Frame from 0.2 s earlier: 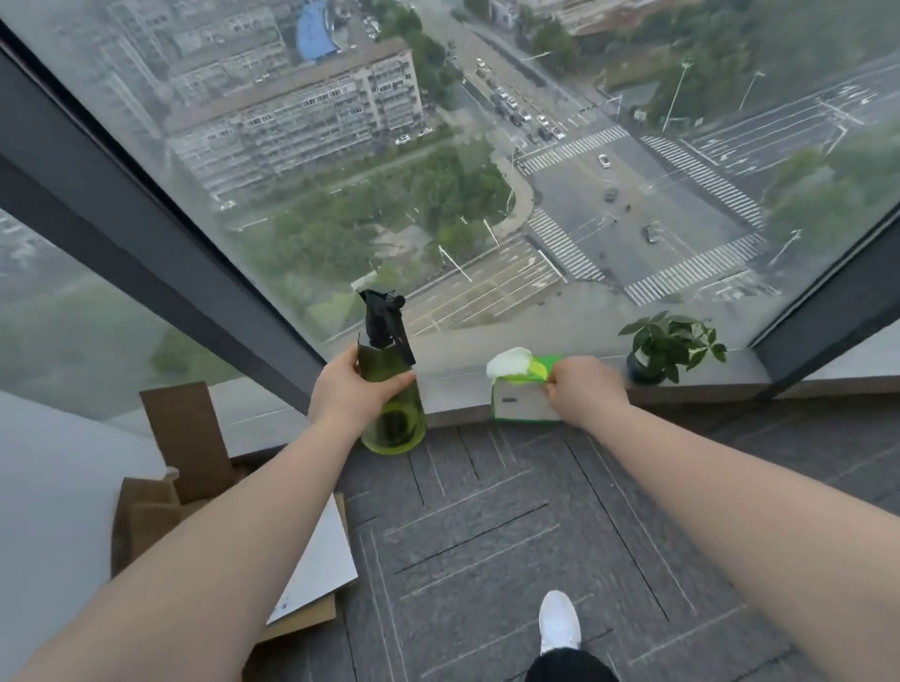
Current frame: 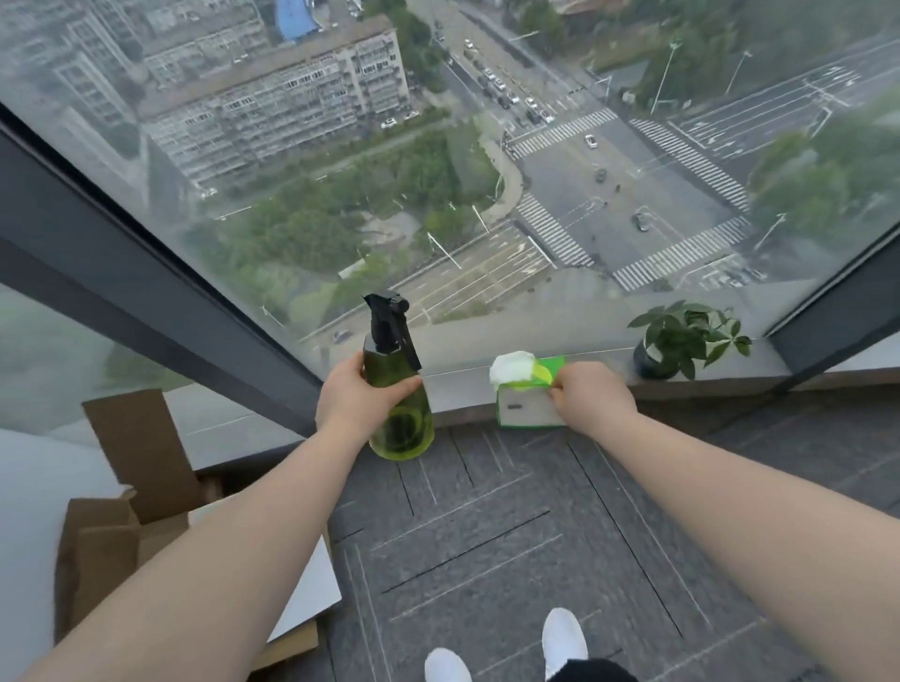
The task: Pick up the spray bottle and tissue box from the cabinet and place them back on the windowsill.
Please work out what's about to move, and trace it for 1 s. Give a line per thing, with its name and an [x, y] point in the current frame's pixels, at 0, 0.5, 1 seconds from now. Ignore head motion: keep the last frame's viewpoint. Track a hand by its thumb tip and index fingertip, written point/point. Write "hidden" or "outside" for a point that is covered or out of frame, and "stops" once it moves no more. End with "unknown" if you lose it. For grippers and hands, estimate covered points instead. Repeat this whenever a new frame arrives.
green spray bottle with black nozzle: [395, 384] [423, 398] [426, 390]
green and white tissue box: [529, 394] [504, 398] [502, 390]
left hand: [426, 372]/[389, 366] [440, 394]/[422, 386] [439, 392]/[424, 384]
right hand: [557, 385]/[562, 390] [517, 396]/[523, 395] [515, 391]/[520, 393]

